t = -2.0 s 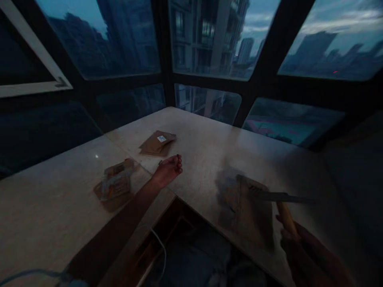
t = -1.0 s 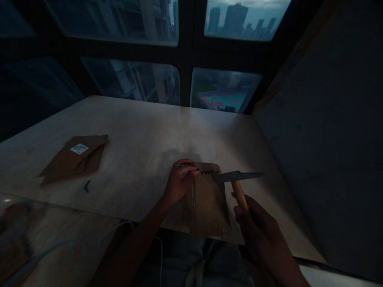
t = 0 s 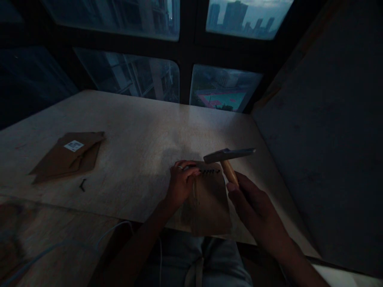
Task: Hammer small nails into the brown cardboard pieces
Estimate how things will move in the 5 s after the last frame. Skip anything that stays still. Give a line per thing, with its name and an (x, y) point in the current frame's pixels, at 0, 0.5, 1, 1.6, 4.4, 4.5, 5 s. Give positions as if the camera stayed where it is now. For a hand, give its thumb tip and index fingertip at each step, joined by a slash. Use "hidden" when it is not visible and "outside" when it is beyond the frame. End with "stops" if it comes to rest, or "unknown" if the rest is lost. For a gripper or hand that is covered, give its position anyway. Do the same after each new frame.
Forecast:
hammer with wooden handle: (229, 171) (219, 174) (225, 172) (225, 171) hidden (246, 205) (246, 199)
small black nail: (82, 188) (82, 188) (82, 188) (82, 188) (123, 184) (141, 179) (193, 170)
left hand: (195, 171)/(201, 171) (196, 171)/(201, 171) (196, 172)/(202, 172) (198, 173)/(202, 172) (126, 177)/(128, 174) (144, 179)/(146, 173) (193, 170)/(193, 170)
right hand: (229, 185)/(219, 172) (220, 185)/(212, 178) (224, 185)/(216, 173) (226, 182)/(217, 173) unknown

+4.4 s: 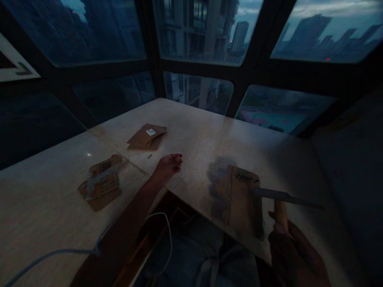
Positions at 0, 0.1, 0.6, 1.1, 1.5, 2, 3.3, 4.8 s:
hammer with wooden handle: hidden (282, 214) (283, 212) (276, 204) (273, 200) (263, 177) (266, 182) (263, 180)
small black nail: (179, 162) (194, 161) (233, 169) (235, 170) (236, 172) (235, 174) stops
left hand: (182, 158)/(181, 158) (195, 162)/(194, 160) (231, 171)/(230, 172) (233, 172)/(235, 174) (233, 172)/(235, 173) (231, 173)/(235, 175) (235, 179)/(238, 173) (241, 185)/(240, 170)

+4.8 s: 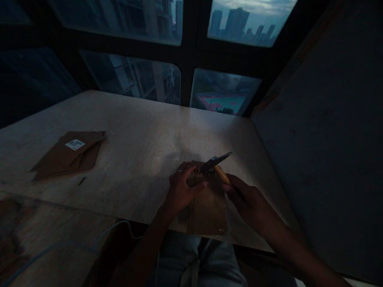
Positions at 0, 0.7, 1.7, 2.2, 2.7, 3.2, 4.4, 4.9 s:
left hand: (204, 182)/(200, 167) (205, 183)/(198, 170) (203, 181)/(197, 166) (202, 173)/(202, 171) (200, 172)/(199, 173) (200, 173)/(199, 173) (202, 174)/(202, 174) (202, 175)/(201, 170)
right hand: (224, 184)/(215, 175) (218, 181)/(211, 173) (219, 180)/(213, 175) (221, 179)/(215, 172) (222, 182)/(216, 181) (219, 181)/(213, 176) (220, 179)/(212, 169) (219, 178)/(211, 167)

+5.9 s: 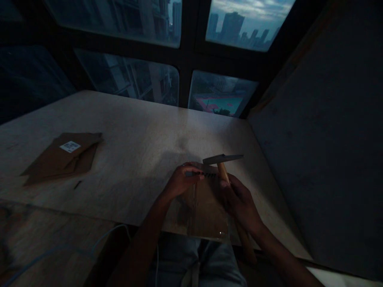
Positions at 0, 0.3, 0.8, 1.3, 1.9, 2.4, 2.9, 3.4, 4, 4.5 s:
hammer with wooden handle: (223, 173) (230, 173) (257, 196) (261, 199) (254, 197) (256, 201) (250, 204) (258, 211) (267, 219) (260, 213)
small black nail: (78, 184) (78, 184) (78, 184) (78, 184) (78, 184) (78, 184) (78, 185) (104, 170) (217, 159) (219, 161)
left hand: (203, 176)/(203, 174) (204, 177)/(203, 173) (197, 179)/(193, 162) (223, 176)/(226, 179) (221, 176)/(223, 178) (134, 176)/(131, 167) (75, 193)/(75, 189) (105, 175)/(107, 176) (219, 164)/(212, 159) (221, 166)/(216, 164)
right hand: (222, 181)/(215, 175) (228, 180)/(221, 174) (254, 202)/(246, 196) (260, 208)/(249, 200) (254, 205)/(243, 197) (254, 212)/(244, 202) (240, 208)/(238, 191) unknown

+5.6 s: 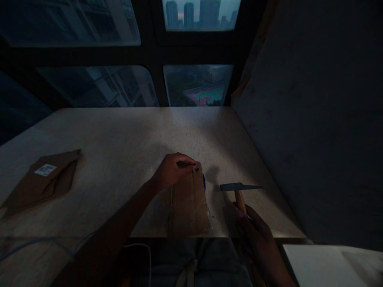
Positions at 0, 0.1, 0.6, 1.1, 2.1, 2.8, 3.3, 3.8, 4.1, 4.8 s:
hammer with wooden handle: (240, 203) (240, 203) (239, 202) (239, 197) (220, 168) (211, 172) (218, 165) (211, 173) (220, 169) (215, 180)
left hand: (196, 167)/(197, 165) (195, 167)/(197, 166) (195, 170)/(197, 167) (196, 172)/(200, 165) (195, 174)/(199, 162) (195, 174)/(200, 164) (195, 174)/(198, 168) (194, 175)/(199, 165) stops
right hand: (238, 209)/(232, 205) (238, 209)/(233, 205) (237, 209)/(232, 205) (236, 205)/(231, 199) (221, 179)/(214, 177) (215, 182)/(209, 181) (217, 179)/(212, 179) (215, 182)/(210, 181) (221, 179)/(217, 181) (201, 192)/(207, 189)

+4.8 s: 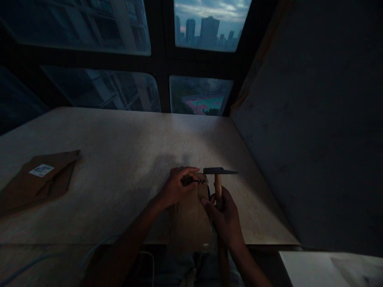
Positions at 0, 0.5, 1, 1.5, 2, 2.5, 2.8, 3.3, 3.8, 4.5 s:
left hand: (196, 183)/(199, 171) (195, 182)/(199, 170) (194, 183)/(198, 172) (195, 181)/(198, 173) (195, 180)/(196, 172) (195, 180)/(196, 172) (196, 183)/(195, 170) (190, 181)/(192, 171) stops
right hand: (205, 197)/(211, 195) (205, 196)/(209, 190) stops

